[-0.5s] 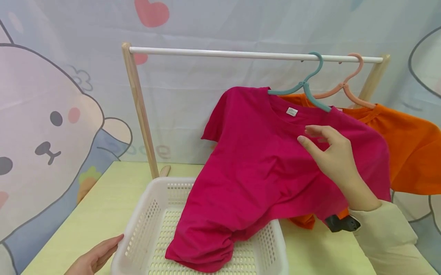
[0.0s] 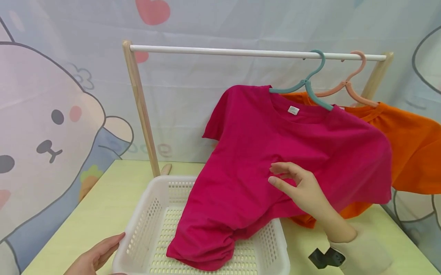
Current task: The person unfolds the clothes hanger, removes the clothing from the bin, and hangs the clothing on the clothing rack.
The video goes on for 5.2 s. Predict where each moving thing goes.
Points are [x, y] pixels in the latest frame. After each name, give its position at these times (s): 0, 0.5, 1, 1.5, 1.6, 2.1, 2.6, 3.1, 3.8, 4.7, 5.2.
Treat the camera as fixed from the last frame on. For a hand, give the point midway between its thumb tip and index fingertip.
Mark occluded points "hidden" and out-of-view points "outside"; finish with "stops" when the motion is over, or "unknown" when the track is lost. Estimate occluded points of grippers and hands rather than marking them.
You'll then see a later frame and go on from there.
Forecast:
magenta T-shirt: [278, 164] [278, 164] [278, 164] [278, 165] [278, 165] [278, 165] [283, 162] [291, 155] [295, 151] stops
right hand: [266, 171] [243, 200] [238, 205] [236, 208] [236, 208] [240, 204] [251, 175] [269, 146] [283, 137] [280, 167] [279, 159]

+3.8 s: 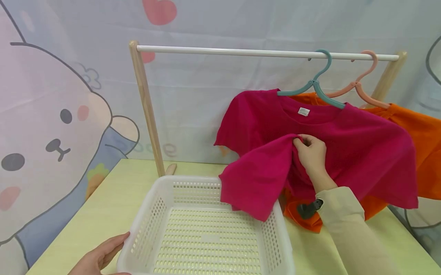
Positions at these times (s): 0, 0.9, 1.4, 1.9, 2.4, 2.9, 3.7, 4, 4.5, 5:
magenta T-shirt: [302, 153] [302, 156] [302, 156] [302, 155] [302, 155] [302, 156] [303, 154] [304, 152] [308, 149] [310, 148]
right hand: [289, 138] [285, 169] [285, 160] [272, 160] [256, 178] [256, 182] [260, 174] [263, 164] [272, 147] [274, 144]

